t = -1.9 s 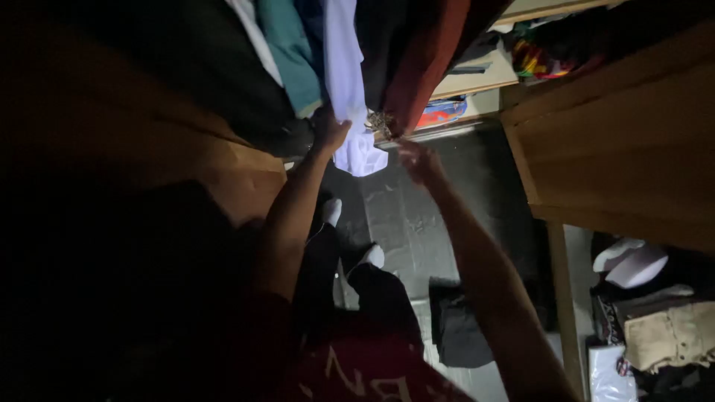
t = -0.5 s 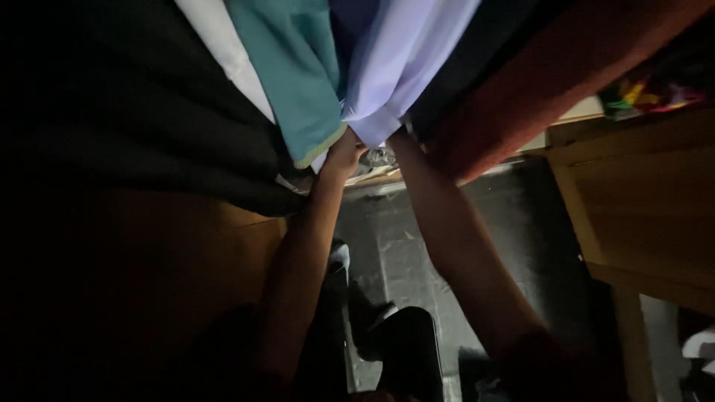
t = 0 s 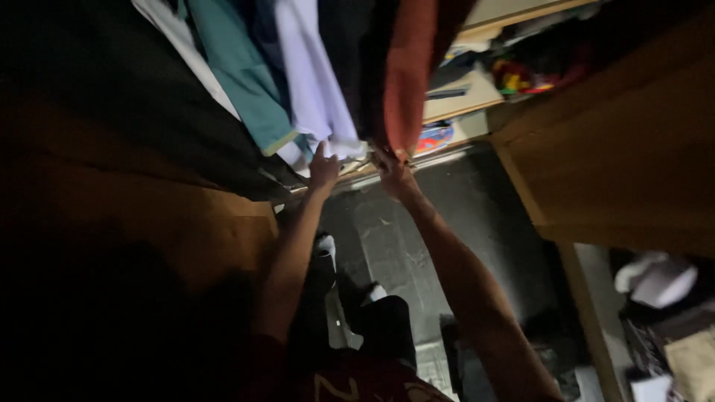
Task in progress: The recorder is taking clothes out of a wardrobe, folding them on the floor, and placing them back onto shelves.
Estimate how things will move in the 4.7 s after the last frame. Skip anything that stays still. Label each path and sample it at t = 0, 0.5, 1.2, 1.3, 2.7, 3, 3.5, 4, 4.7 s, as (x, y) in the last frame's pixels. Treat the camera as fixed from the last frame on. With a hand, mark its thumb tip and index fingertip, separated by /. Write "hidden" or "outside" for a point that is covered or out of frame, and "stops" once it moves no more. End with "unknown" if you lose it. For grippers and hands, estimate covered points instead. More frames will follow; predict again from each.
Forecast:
lavender shirt: (313, 78) (293, 19) stops
left hand: (335, 154)/(323, 140) (382, 135)/(381, 111) (246, 86)/(237, 64) (243, 20)/outside (677, 138)/(677, 130) outside outside outside (675, 283)/(691, 279)
right hand: (378, 164)/(372, 141) (453, 155)/(442, 109) (469, 143)/(462, 92) (438, 107)/(437, 34) outside outside outside outside outside

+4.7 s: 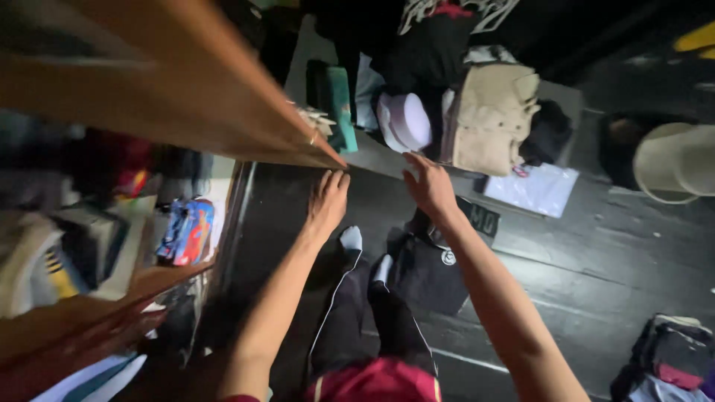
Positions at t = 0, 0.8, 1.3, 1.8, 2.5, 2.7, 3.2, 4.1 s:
folded green cloth with yellow stripes: (340, 107) (343, 102) (421, 180) (434, 276) outside outside outside (137, 281)
left hand: (342, 190)/(346, 176) (353, 185)/(354, 171) (368, 155)/(409, 151) (430, 328)/(431, 276) outside outside outside (65, 364)/(23, 344)
right hand: (404, 172)/(406, 151) (350, 134)/(356, 124) (449, 191)/(438, 169) (476, 278)/(475, 228) outside outside outside (103, 237)/(98, 232)

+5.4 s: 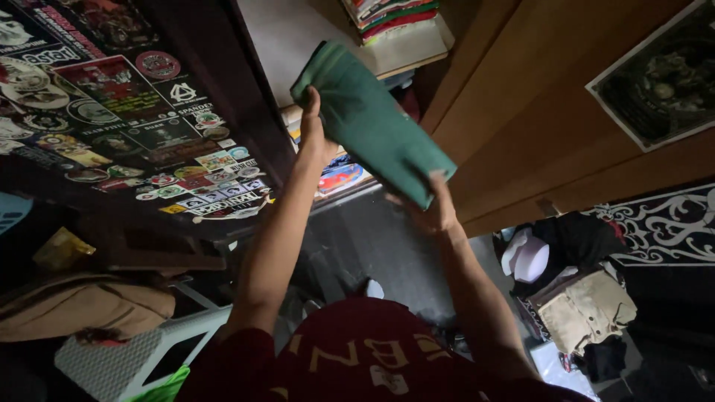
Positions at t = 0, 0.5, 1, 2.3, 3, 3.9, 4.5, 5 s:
folded green cloth with yellow stripes: (374, 125) (372, 165) (343, 157) (308, 174) (280, 169) (215, 105) outside outside
sticker-covered wardrobe door: (117, 100) (117, 100) (117, 100) (10, 264) hidden hidden hidden hidden
left hand: (309, 88)/(334, 83) (350, 126)/(354, 122) (323, 123)/(318, 114) (250, 152)/(217, 143) (240, 144)/(234, 122) (143, 16)/outside outside unknown
right hand: (455, 168)/(423, 156) (468, 176)/(414, 163) (350, 165)/(349, 150) (323, 169)/(316, 157) (292, 161)/(292, 152) (255, 197)/(260, 155) (104, 68)/outside outside

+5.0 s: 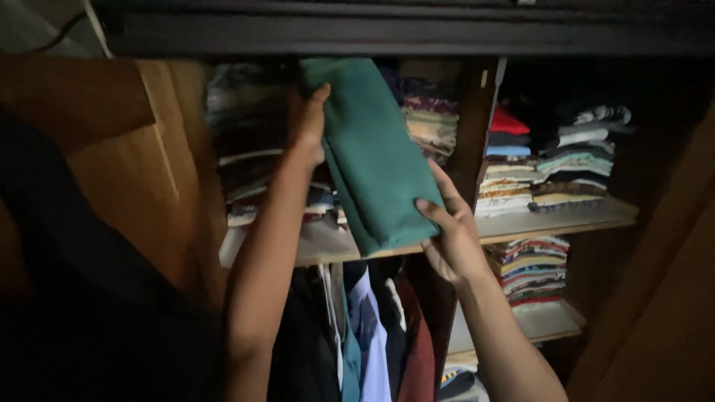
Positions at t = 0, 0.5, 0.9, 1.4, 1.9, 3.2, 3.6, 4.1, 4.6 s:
folded green cloth with yellow stripes: (374, 151) (375, 119) (373, 116) (392, 104) (396, 100) (367, 102) (364, 94) (364, 89) hidden
left hand: (327, 85)/(312, 75) (345, 100)/(345, 91) (351, 125)/(343, 104) (338, 100)/(336, 64) (341, 91)/(342, 81) (352, 101)/(349, 75) (364, 113)/(347, 68) (360, 96)/(349, 74) (385, 179)/(377, 145)
right hand: (420, 205)/(424, 164) (429, 142)/(405, 130) (393, 112)/(395, 93) (421, 108)/(441, 84) (424, 96)/(434, 73) (386, 123)/(384, 81) (396, 98)/(383, 71) (397, 123)/(402, 107) (420, 172)/(403, 135)

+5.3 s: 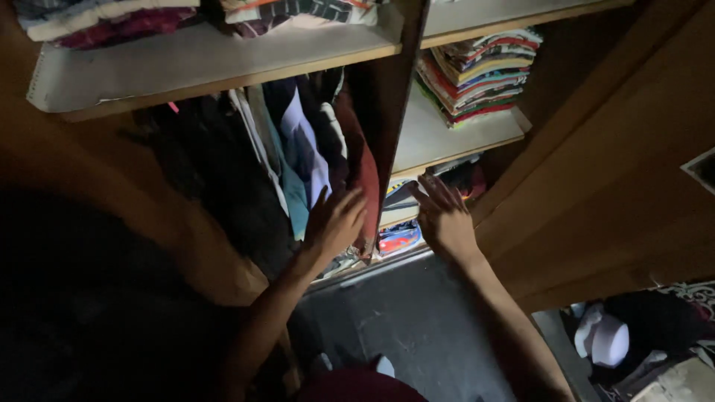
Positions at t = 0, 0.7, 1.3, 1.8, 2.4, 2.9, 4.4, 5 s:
sticker-covered wardrobe door: (101, 257) (101, 257) (101, 257) (101, 257) (172, 374) (294, 320) (307, 181) (296, 167)
left hand: (364, 208)/(363, 195) (378, 246)/(378, 237) (340, 236)/(339, 233) (318, 336)/(312, 324) outside outside (370, 151)/(397, 114) (375, 148)/(400, 111)
right hand: (420, 210)/(413, 185) (445, 274)/(443, 245) (413, 245)/(405, 225) (425, 276)/(410, 259) (360, 366)/(337, 362) (355, 357)/(338, 329) (396, 194)/(390, 190) (391, 194)/(388, 183)

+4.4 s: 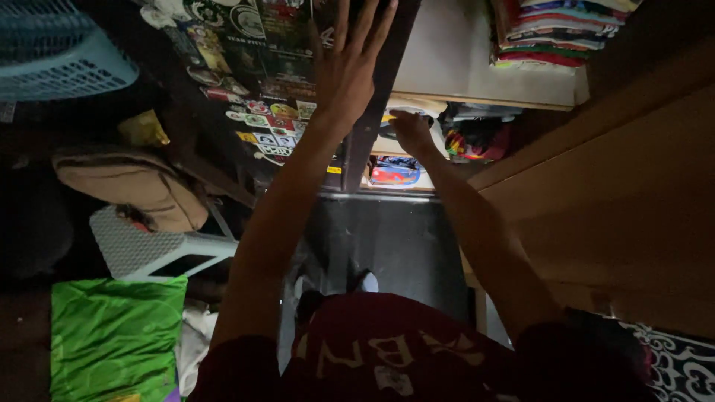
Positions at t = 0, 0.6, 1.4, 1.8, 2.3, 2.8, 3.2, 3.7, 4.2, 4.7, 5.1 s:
sticker-covered wardrobe door: (279, 61) (266, 38) (281, 89) stops
left hand: (356, 50)/(393, 7) (360, 47)/(394, 1) (352, 53)/outside (379, 99)/(397, 56) (400, 168)/(418, 147) (417, 281)/(406, 270) outside outside outside outside outside
right hand: (392, 123)/(389, 117) (386, 121)/(386, 107) (408, 91)/(419, 66) (445, 146)/(455, 117) (473, 240)/(477, 220) (463, 376)/(462, 381) outside outside outside outside outside

